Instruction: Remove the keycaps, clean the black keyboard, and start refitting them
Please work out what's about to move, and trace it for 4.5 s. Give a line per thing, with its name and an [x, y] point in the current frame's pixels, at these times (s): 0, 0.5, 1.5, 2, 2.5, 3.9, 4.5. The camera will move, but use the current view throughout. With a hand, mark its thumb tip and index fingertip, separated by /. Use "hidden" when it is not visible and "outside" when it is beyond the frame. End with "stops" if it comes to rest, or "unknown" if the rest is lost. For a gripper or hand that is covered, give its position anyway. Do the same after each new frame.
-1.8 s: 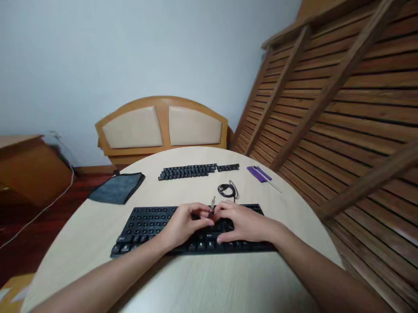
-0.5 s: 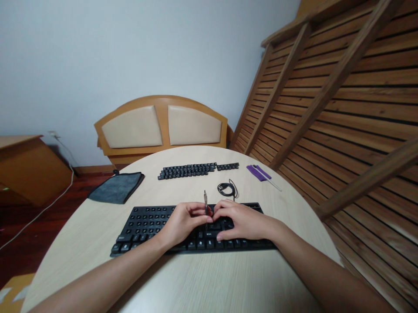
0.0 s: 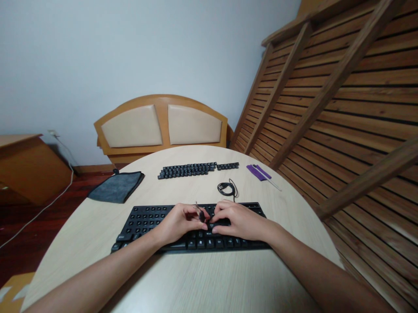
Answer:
black keyboard: [195, 231] [195, 231] [195, 231] [195, 231] [195, 231] [177, 234] [148, 239]
wire keycap puller: [201, 215] [200, 212] [197, 201] [197, 202] [197, 201] [199, 204] [198, 205]
black keycap: [210, 226] [209, 227] [212, 172] [210, 172] [210, 172] [213, 172] [213, 172]
left hand: [211, 228]/[205, 228] [209, 225]/[208, 217] [205, 209]/[205, 202] [205, 209]/[205, 203] [206, 209]/[205, 203] [207, 212]/[208, 205] [205, 211]/[206, 208]
right hand: [212, 232]/[211, 227] [210, 230]/[209, 226] [215, 174]/[214, 172] [214, 173]/[212, 173] [212, 172]/[210, 171] [228, 234]/[216, 215] [214, 220]/[204, 211]

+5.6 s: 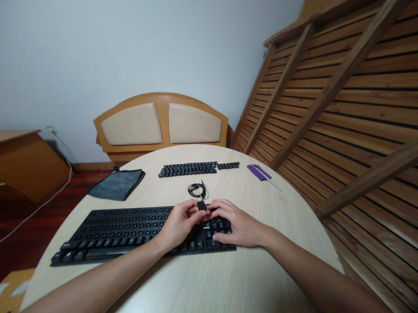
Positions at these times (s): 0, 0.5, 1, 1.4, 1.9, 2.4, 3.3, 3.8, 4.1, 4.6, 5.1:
wire keycap puller: [202, 206] [208, 218] [206, 209] [203, 206] stops
black keycap: hidden hidden hidden hidden hidden hidden [208, 223] [222, 198] [234, 177] [232, 170] [232, 170]
left hand: [211, 212]/[209, 211] [212, 223]/[211, 227] [209, 215]/[207, 222] [210, 212]/[203, 220] [210, 211]/[205, 216] [209, 213]/[205, 216] [209, 209]/[203, 213] stops
right hand: [214, 240]/[208, 222] [213, 239]/[209, 226] [208, 228]/[210, 226] [207, 226]/[209, 225] [207, 227]/[209, 221] [207, 222]/[208, 218] [209, 226]/[201, 220] [221, 201]/[219, 199] [234, 179]/[232, 177] [234, 171]/[231, 168] [235, 172]/[231, 167]

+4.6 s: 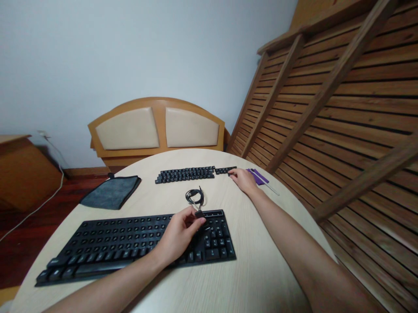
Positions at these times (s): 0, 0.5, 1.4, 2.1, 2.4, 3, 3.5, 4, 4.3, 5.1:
black keyboard: [144, 243] [144, 243] [141, 245] [133, 246] stops
wire keycap puller: [199, 215] [198, 214] [203, 217] [204, 221] [204, 226] [206, 223] [203, 219] [199, 214] [197, 212] [196, 211]
black keycap: hidden hidden hidden hidden hidden hidden hidden [207, 232] [205, 233] [216, 211]
left hand: [204, 218]/[202, 222] [205, 218]/[202, 222] [209, 222]/[205, 229] [207, 228]/[200, 236] [208, 233]/[205, 239] [208, 231]/[206, 238] [207, 225]/[202, 232] [206, 219]/[202, 225] [206, 217]/[201, 223] [204, 216]/[199, 220]
right hand: [232, 176]/[229, 173] [232, 176]/[229, 172] [227, 263]/[213, 229] [220, 268]/[205, 232] [211, 250]/[207, 237] [211, 241]/[210, 238] [207, 241]/[208, 236] [206, 235]/[207, 229] [205, 237]/[205, 225] [216, 214]/[213, 209]

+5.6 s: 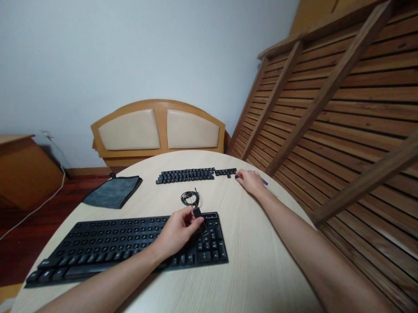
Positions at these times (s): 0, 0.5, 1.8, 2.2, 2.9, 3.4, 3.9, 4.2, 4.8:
wire keycap puller: [197, 212] [197, 213] [197, 213] [197, 213] [200, 214] [200, 217] [203, 221] [205, 228] [200, 216]
left hand: [204, 218]/[199, 224] [204, 218]/[199, 225] [204, 218]/[198, 225] [204, 218]/[199, 225] [205, 220]/[197, 228] [206, 221]/[200, 229] [207, 227]/[198, 235] [208, 235]/[202, 240] [208, 221]/[200, 227]
right hand: [238, 179]/[236, 176] [235, 177]/[232, 174] [230, 177]/[228, 174] [230, 177]/[228, 174] [222, 200]/[222, 197] [227, 269]/[206, 210] [223, 272]/[204, 211] [219, 262]/[202, 219] [209, 243]/[207, 235]

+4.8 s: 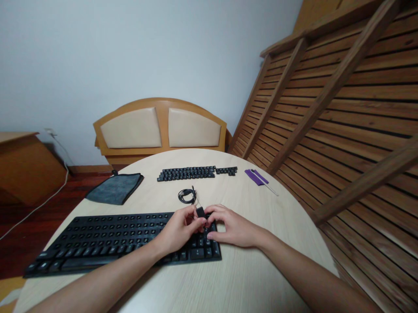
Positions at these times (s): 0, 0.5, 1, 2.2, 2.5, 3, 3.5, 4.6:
black keycap: [208, 230] [208, 223] [207, 222] [239, 182] [241, 178] [237, 174] stops
left hand: [208, 218]/[200, 224] [205, 215]/[200, 218] [205, 213]/[201, 216] [203, 212]/[199, 215] [204, 212]/[201, 216] [204, 212]/[200, 217] [204, 212]/[200, 216] [206, 213]/[204, 218]
right hand: [209, 239]/[207, 231] [208, 226]/[205, 219] [205, 225]/[204, 217] [237, 184]/[235, 179] [242, 180]/[239, 177] [240, 175]/[235, 172] [239, 174]/[235, 172] [220, 268]/[204, 210]

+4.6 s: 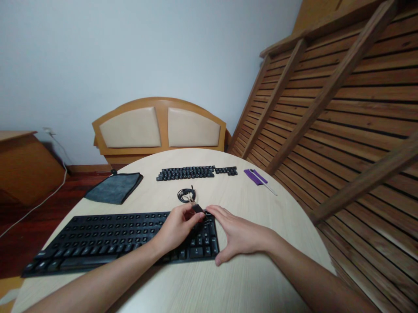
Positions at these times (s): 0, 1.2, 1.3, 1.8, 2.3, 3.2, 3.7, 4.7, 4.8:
wire keycap puller: [197, 209] [205, 221] [206, 222] [205, 219] [203, 214] [193, 203] stops
black keycap: hidden hidden hidden hidden [209, 235] [208, 223] [241, 176] [240, 173] [240, 172]
left hand: [205, 213]/[203, 218] [211, 225]/[210, 232] [211, 227]/[209, 234] [210, 223]/[210, 232] [208, 219]/[206, 231] [199, 206]/[198, 215] stops
right hand: [219, 267]/[204, 210] [209, 245]/[203, 222] [209, 245]/[201, 218] [207, 250]/[203, 226] [211, 241]/[210, 235] [210, 228]/[208, 224] [243, 178]/[241, 175] [240, 171]/[241, 172] [240, 171]/[241, 172]

